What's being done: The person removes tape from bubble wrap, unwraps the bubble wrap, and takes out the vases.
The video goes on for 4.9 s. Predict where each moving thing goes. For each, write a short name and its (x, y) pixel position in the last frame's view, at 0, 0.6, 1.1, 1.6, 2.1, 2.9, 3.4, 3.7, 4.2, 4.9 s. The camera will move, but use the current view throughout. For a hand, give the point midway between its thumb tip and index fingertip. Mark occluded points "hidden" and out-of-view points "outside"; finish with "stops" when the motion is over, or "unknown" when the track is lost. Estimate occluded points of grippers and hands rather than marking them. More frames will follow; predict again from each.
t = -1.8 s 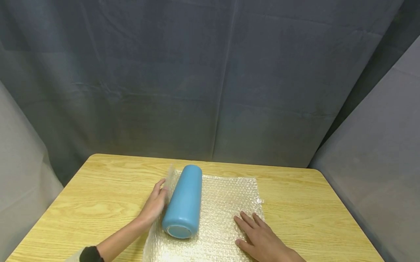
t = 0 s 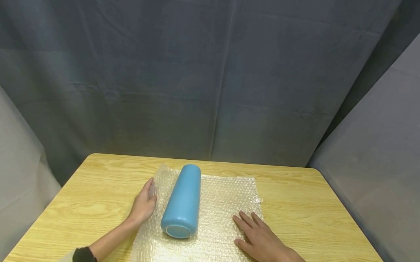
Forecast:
left hand: (160, 185) (161, 184) (164, 183) (168, 184) (172, 186) (176, 184) (180, 182) (183, 181) (188, 181) (191, 181)

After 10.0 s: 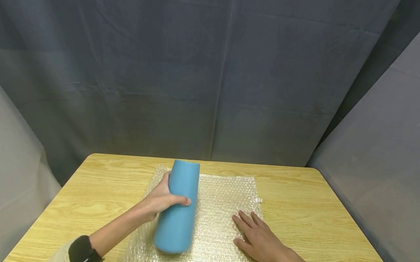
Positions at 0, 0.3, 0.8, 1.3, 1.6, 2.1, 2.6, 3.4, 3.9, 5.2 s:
blue ceramic vase: (178, 206) (176, 199) (166, 186) (156, 176) (150, 172) (140, 168) (135, 166) (131, 165) (127, 164) hidden
left hand: (190, 183) (185, 176) (173, 164) (161, 156) (154, 153) (144, 152) (140, 152) (135, 152) (133, 152) unknown

